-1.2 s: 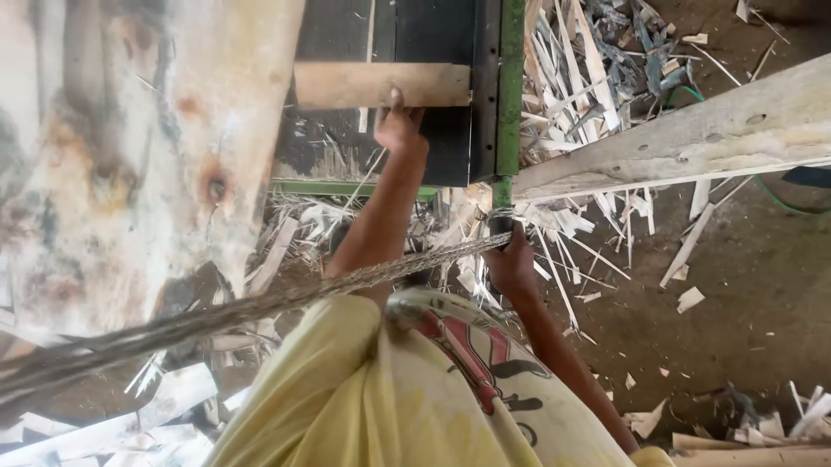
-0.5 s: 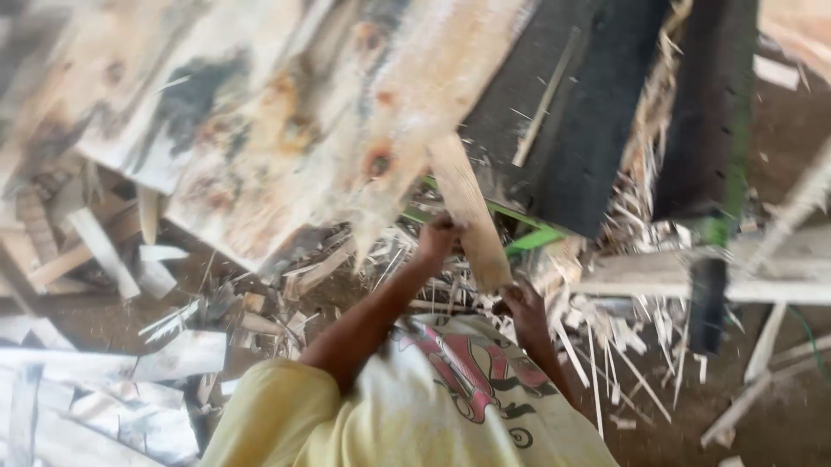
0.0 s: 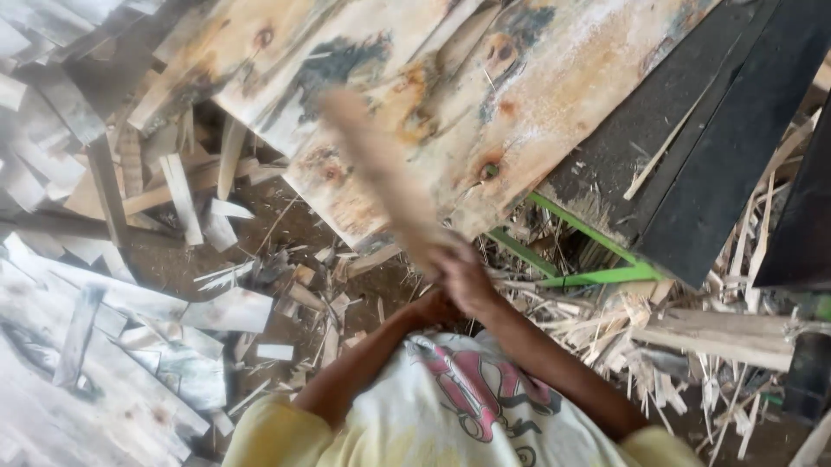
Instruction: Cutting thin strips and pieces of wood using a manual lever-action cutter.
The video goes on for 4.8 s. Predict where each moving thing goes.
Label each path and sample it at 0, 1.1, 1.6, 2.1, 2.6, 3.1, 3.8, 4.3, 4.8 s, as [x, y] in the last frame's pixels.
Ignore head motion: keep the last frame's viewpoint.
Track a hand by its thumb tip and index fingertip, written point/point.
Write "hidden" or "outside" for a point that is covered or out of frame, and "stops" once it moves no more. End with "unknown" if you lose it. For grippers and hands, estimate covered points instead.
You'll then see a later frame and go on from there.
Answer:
large knotty veneer sheet with jagged gap: [474, 130] [474, 130] [472, 143] [502, 161] [542, 207] [545, 202] [600, 225] [586, 227] [616, 216]
green cutter lever with blade and black handle: [805, 221] [805, 221] [805, 221] [805, 221] [805, 221] [805, 221] [805, 221] [805, 221] [817, 263]
left hand: [458, 305]/[471, 285] [400, 417]/[469, 370] [327, 250]/[354, 231] [392, 330]/[427, 295] [383, 274]/[354, 240] [368, 308]/[384, 315] [422, 311]/[434, 326] [462, 343]/[463, 336] [499, 368]/[497, 358]
right hand: [433, 253]/[433, 233] [473, 239]/[471, 238] [482, 234]/[486, 238] [524, 249]/[525, 242] [562, 311]/[561, 307] [560, 296]/[562, 291] [609, 318]/[611, 312] [604, 340]/[611, 330] [756, 429]/[757, 394]

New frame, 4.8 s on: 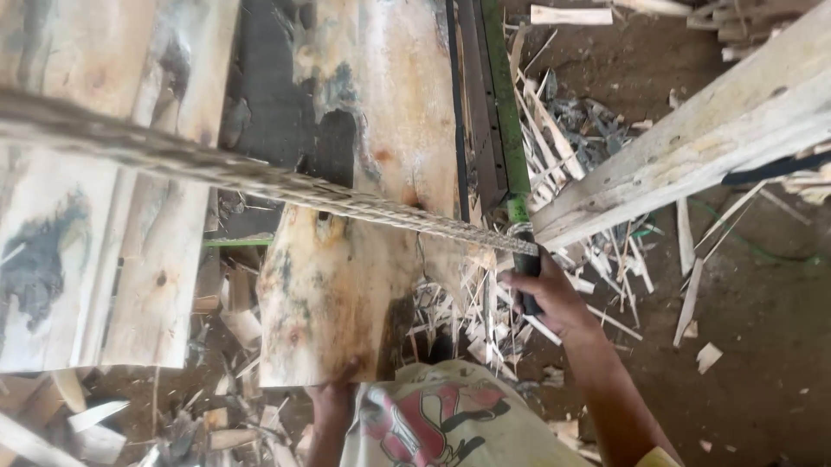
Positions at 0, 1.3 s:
large knotty veneer sheet with jagged gap: [383, 175] [336, 196]
green cutter lever with blade and black handle: [496, 119] [478, 142]
left hand: [357, 368]/[354, 360] [362, 315]/[367, 313]
right hand: [512, 276]/[517, 244] [492, 276]/[505, 240]

